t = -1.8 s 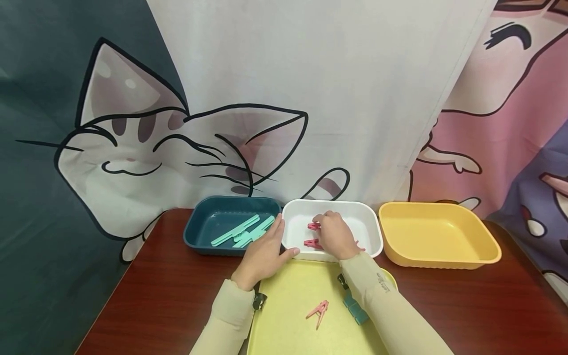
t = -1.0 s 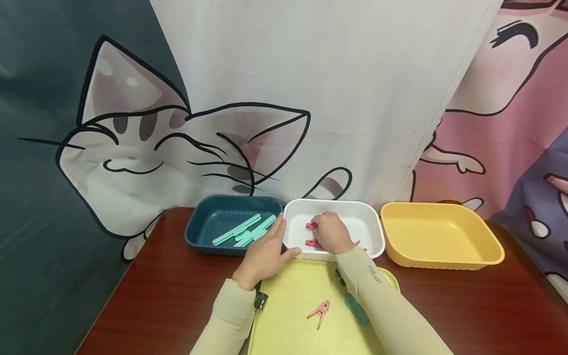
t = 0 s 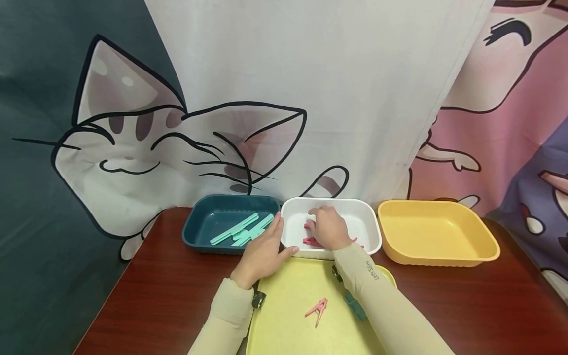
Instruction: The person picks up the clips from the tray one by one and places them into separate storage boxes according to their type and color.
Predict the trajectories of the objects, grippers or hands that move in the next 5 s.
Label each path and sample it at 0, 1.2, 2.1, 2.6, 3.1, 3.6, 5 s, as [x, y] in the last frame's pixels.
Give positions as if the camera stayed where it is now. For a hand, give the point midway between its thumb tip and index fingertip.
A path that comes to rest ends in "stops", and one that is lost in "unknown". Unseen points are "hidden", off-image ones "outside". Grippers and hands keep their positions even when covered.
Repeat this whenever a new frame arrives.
right hand: [308, 219] [305, 234] [307, 264] [307, 283] [312, 296] [312, 302] [311, 312]

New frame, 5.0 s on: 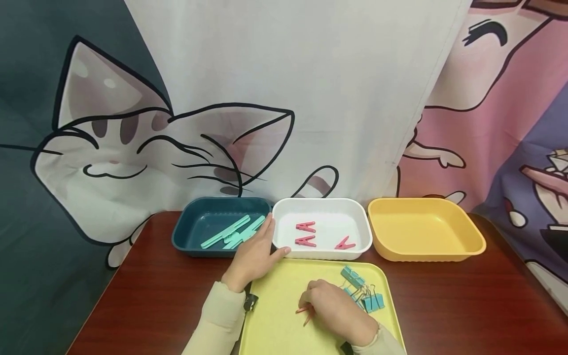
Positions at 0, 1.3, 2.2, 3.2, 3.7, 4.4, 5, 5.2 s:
pink clothespin: [307, 313] [306, 309] [309, 292] [312, 268] [320, 257] [327, 244] [331, 234] [331, 231]
right hand: [304, 313] [303, 309] [306, 290] [312, 270] [318, 259] [326, 246] [330, 236] [330, 233]

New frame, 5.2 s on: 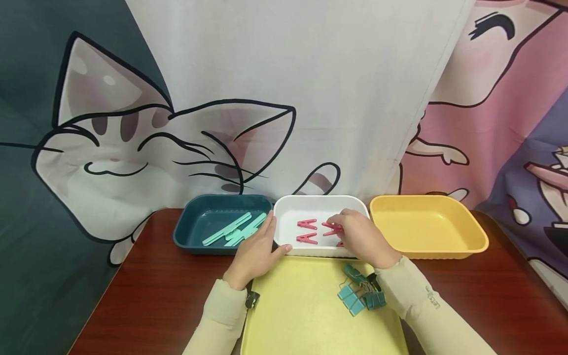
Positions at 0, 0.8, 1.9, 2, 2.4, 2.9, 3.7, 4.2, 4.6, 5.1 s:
right hand: [332, 231] [333, 221] [335, 222] [336, 222] [337, 222] [336, 224] [337, 217] [346, 218] [361, 226] [380, 247]

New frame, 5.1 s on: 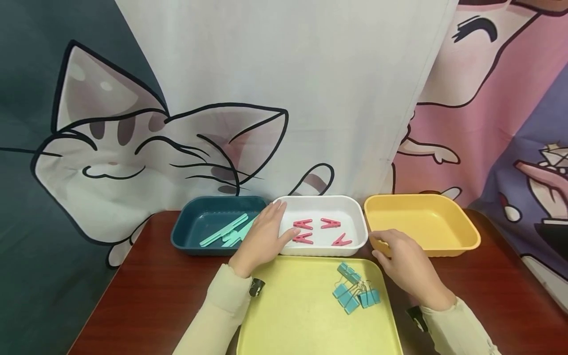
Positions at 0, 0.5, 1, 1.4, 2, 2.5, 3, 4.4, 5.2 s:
teal binder clip: [369, 298] [369, 298] [369, 298] [370, 298] [367, 299] [369, 299] [378, 298] [391, 279] [397, 252]
left hand: [290, 216] [320, 211] [352, 213] [373, 220] unknown
right hand: [373, 246] [373, 276] [367, 293] [365, 298] [362, 301] [367, 302] [377, 294] [386, 275] [398, 249]

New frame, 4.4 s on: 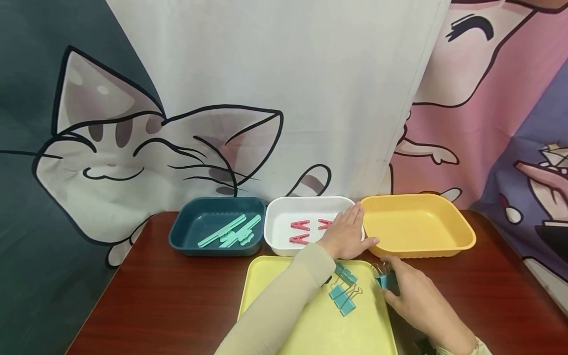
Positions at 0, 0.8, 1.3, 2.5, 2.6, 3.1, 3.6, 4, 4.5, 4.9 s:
teal binder clip: [387, 281] [393, 254] [395, 238] [387, 232] [386, 233] [385, 236] stops
right hand: [382, 277] [394, 251] [396, 236] [384, 231] [384, 233] [383, 238] [383, 239] [383, 240] [383, 238] [386, 234]

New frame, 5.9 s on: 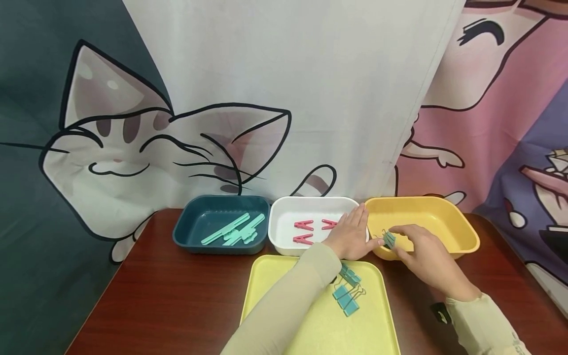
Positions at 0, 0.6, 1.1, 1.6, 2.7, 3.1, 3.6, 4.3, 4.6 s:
right hand: [394, 241] [385, 256] [377, 271] [363, 290] [350, 303] [347, 304] [346, 305] [350, 309] [352, 309]

